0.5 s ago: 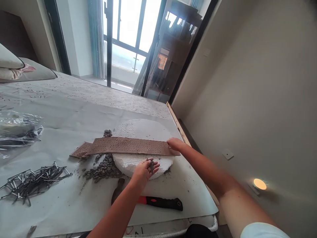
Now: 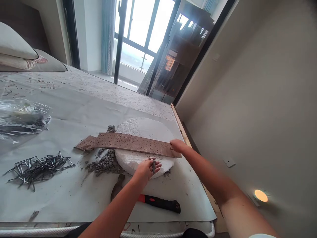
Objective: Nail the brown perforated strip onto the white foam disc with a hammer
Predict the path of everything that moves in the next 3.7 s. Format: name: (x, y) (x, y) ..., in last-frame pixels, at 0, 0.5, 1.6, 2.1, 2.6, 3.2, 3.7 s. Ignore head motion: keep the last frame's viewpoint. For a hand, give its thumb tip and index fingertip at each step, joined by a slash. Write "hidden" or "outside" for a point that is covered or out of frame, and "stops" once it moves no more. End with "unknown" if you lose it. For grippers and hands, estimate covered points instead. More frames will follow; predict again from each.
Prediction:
right hand: (173, 147)/(171, 148) (172, 146)/(172, 147) (175, 150)/(176, 153) (174, 151)/(173, 153) (174, 145)/(174, 145) (164, 153)/(162, 154) (174, 150)/(175, 153)

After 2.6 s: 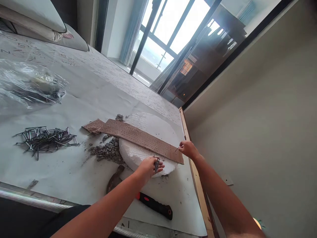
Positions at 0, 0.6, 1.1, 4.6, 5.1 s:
right hand: (180, 148)/(179, 149) (170, 154)/(167, 154) (178, 154)/(178, 157) unknown

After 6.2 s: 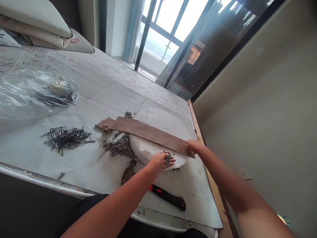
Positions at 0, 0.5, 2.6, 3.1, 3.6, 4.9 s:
right hand: (192, 152)/(190, 152) (187, 149)/(187, 149) (188, 149)/(188, 147) (188, 148)/(188, 147) (188, 146)/(190, 147) (192, 140)/(190, 141)

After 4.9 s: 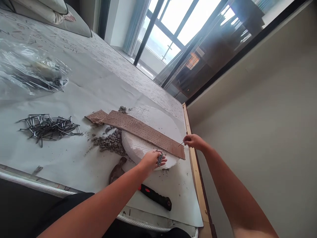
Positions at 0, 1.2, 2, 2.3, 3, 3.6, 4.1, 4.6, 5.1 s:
small handful of nails: (159, 159) (168, 192) outside outside (169, 232) (165, 228) (127, 202) (115, 181) (105, 164)
single steel nail: (181, 144) (167, 178) (171, 208) (179, 217) (172, 212) (165, 206) (167, 208) (161, 206) (152, 203)
left hand: (162, 154)/(162, 151) (167, 189)/(172, 181) outside/(179, 234) outside/(183, 233) (169, 226)/(171, 209) (166, 222)/(166, 207) (130, 199)/(133, 183) (102, 166)/(112, 161) (143, 188)/(144, 186)
right hand: (185, 143)/(183, 144) (171, 182)/(172, 191) (172, 218)/(165, 215) (183, 222)/(176, 222) (175, 215)/(168, 212) (167, 209)/(162, 208) (173, 201)/(165, 200) (164, 196)/(160, 197) (154, 199)/(151, 200)

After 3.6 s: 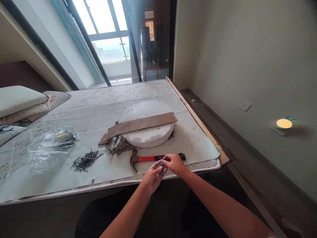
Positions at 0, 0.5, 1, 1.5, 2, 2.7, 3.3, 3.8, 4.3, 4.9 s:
red and black claw hammer: (155, 158) (155, 158) (155, 158) (155, 158) (155, 158) (155, 158) (149, 164) (126, 135) (145, 122) (152, 120)
small handful of nails: (161, 170) (138, 172) (128, 167) (120, 162) (120, 162) (120, 162) (120, 162) hidden hidden hidden
single steel nail: (161, 161) (161, 160) (159, 162) (152, 164) (145, 166) (143, 176) (136, 187) (122, 159) (153, 115) (157, 118)
left hand: (163, 167)/(161, 161) (140, 169)/(139, 161) (119, 164)/(126, 159) (142, 160)/(144, 159) (148, 168)/(148, 172) (142, 175)/(143, 178) (137, 187)/(140, 185) (124, 158)/(124, 163) (156, 114)/(155, 118) (159, 115)/(157, 120)
right hand: (162, 161)/(161, 163) (160, 155)/(161, 158) (157, 156)/(159, 158) (151, 161)/(152, 162) (143, 167)/(146, 168) (174, 157)/(173, 154) (171, 171)/(170, 169) (142, 172)/(145, 171) (156, 149)/(157, 147) (160, 144)/(162, 143)

